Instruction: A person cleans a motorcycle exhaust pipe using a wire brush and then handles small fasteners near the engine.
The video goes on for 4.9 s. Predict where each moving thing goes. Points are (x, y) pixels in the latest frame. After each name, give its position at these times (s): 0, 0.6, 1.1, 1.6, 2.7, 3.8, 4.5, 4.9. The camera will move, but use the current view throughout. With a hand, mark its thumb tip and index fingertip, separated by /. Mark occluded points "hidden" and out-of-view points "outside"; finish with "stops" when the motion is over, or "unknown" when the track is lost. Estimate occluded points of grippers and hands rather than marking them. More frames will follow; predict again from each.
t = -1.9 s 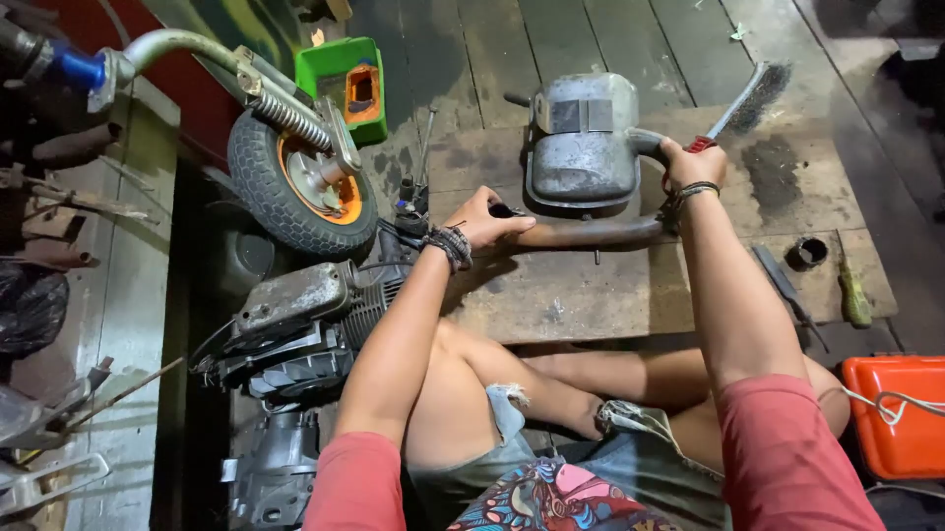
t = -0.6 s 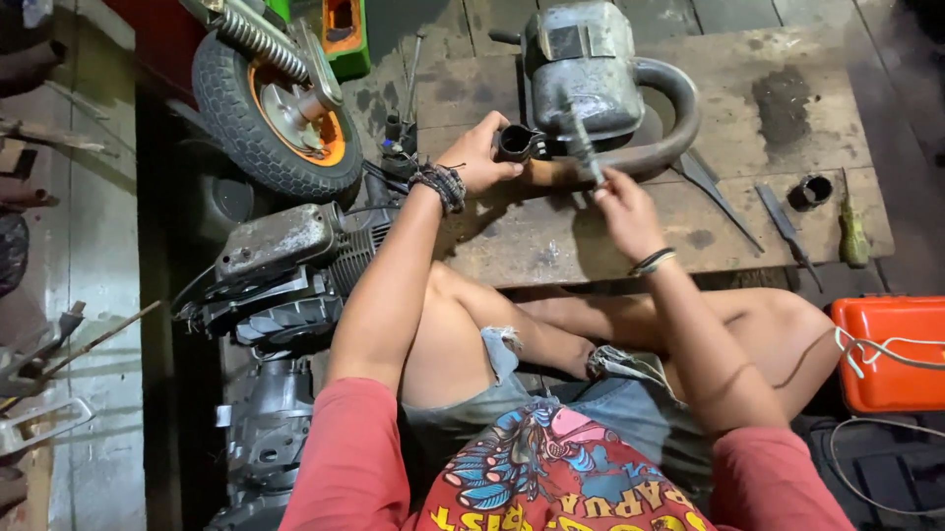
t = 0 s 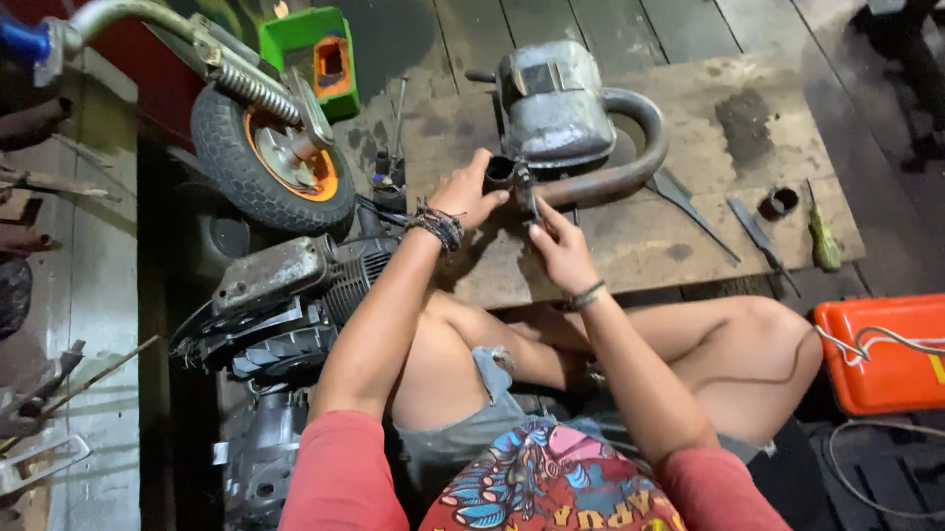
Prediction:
wire brush with red handle: (530, 204) (530, 225) (530, 214) (535, 197) (537, 212) (534, 223) (542, 210) (542, 214)
right hand: (535, 232)/(538, 200) (539, 257)/(537, 229) (538, 245)/(539, 217) (540, 227)/(540, 193) (545, 245)/(543, 213) (541, 254)/(542, 216) (553, 247)/(553, 214) (555, 252)/(555, 221)

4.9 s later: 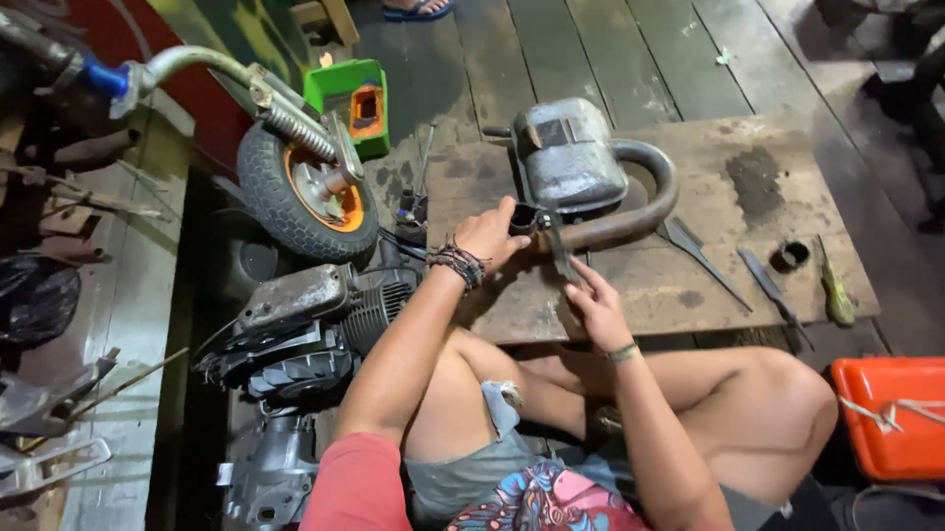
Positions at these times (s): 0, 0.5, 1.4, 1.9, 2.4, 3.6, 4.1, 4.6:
wire brush with red handle: (560, 254) (555, 260) (568, 247) (561, 255) (578, 227) (563, 247) (566, 253) (563, 263)
right hand: (571, 290)/(572, 260) (560, 286)/(562, 255) (580, 288)/(582, 254) (585, 301)/(580, 267) (583, 262)/(590, 235) (571, 294)/(576, 259) (579, 301)/(583, 267) (576, 300)/(577, 268)

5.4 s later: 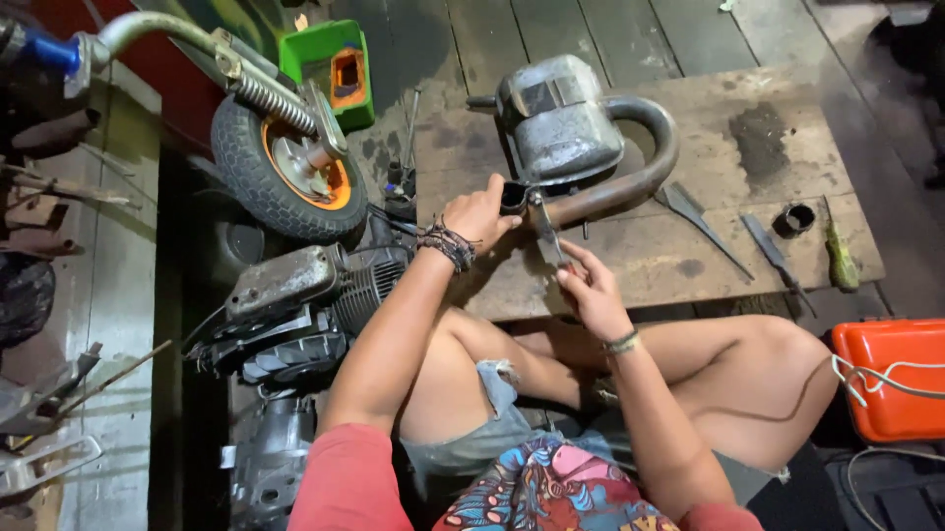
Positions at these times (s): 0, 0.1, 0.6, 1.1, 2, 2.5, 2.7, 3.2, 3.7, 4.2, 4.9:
wire brush with red handle: (551, 240) (554, 242) (560, 240) (614, 195) (562, 157) (570, 173) (562, 171) (591, 154) stops
left hand: (513, 221)/(493, 189) (515, 221)/(495, 191) (515, 220)/(493, 191) (517, 217)/(496, 184) (517, 218)/(498, 182) (517, 216)/(495, 181) (517, 220)/(496, 185) (520, 221)/(503, 183) (528, 222)/(530, 177) stops
right hand: (562, 276)/(562, 246) (568, 279)/(569, 249) (569, 274)/(568, 245) (618, 240)/(620, 226) (561, 209)/(573, 189) (575, 217)/(580, 195) (563, 220)/(582, 180) (580, 199)/(595, 175) (552, 201)/(577, 187) stops

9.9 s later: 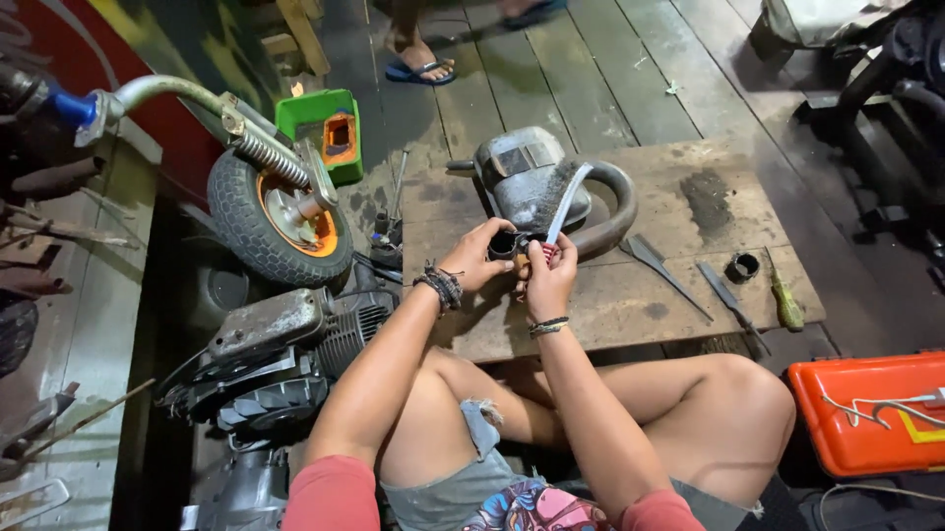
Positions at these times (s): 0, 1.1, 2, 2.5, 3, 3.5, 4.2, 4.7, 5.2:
wire brush with red handle: (561, 211) (602, 229) (621, 233) (633, 249) (637, 264) stops
right hand: (536, 243)/(555, 235) (584, 281)/(609, 249) (607, 281)/(631, 253) (611, 279)/(633, 260) (546, 267)/(549, 260) (527, 246)/(526, 252) (544, 261)/(546, 264) (555, 277)/(565, 268) (531, 260)/(532, 258)

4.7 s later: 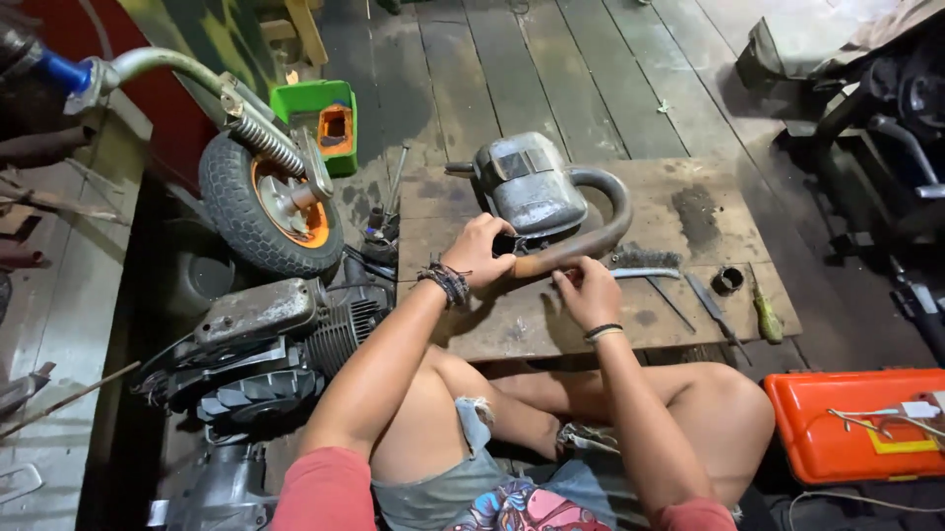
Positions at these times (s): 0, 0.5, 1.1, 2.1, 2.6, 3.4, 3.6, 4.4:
wire brush with red handle: (632, 270) (632, 270) (632, 270) (632, 270) (632, 270) (651, 271) (669, 250) (706, 256)
small metal bolt: hidden (529, 255) (531, 255) (579, 271) hidden hidden hidden (638, 255)
left hand: (510, 260)/(511, 235) (517, 264)/(519, 236) (518, 260)/(520, 232) (526, 258)/(529, 219) (569, 254)/(572, 239) (576, 320)/(574, 304) (585, 312)/(581, 300) (592, 291)/(583, 282)
right hand: (555, 279)/(566, 271) (533, 261)/(534, 260) (540, 257)/(533, 262) (582, 262)/(584, 263) (599, 302)/(600, 293) (621, 274)/(619, 275) (658, 259)/(658, 253) (643, 263)/(650, 261)

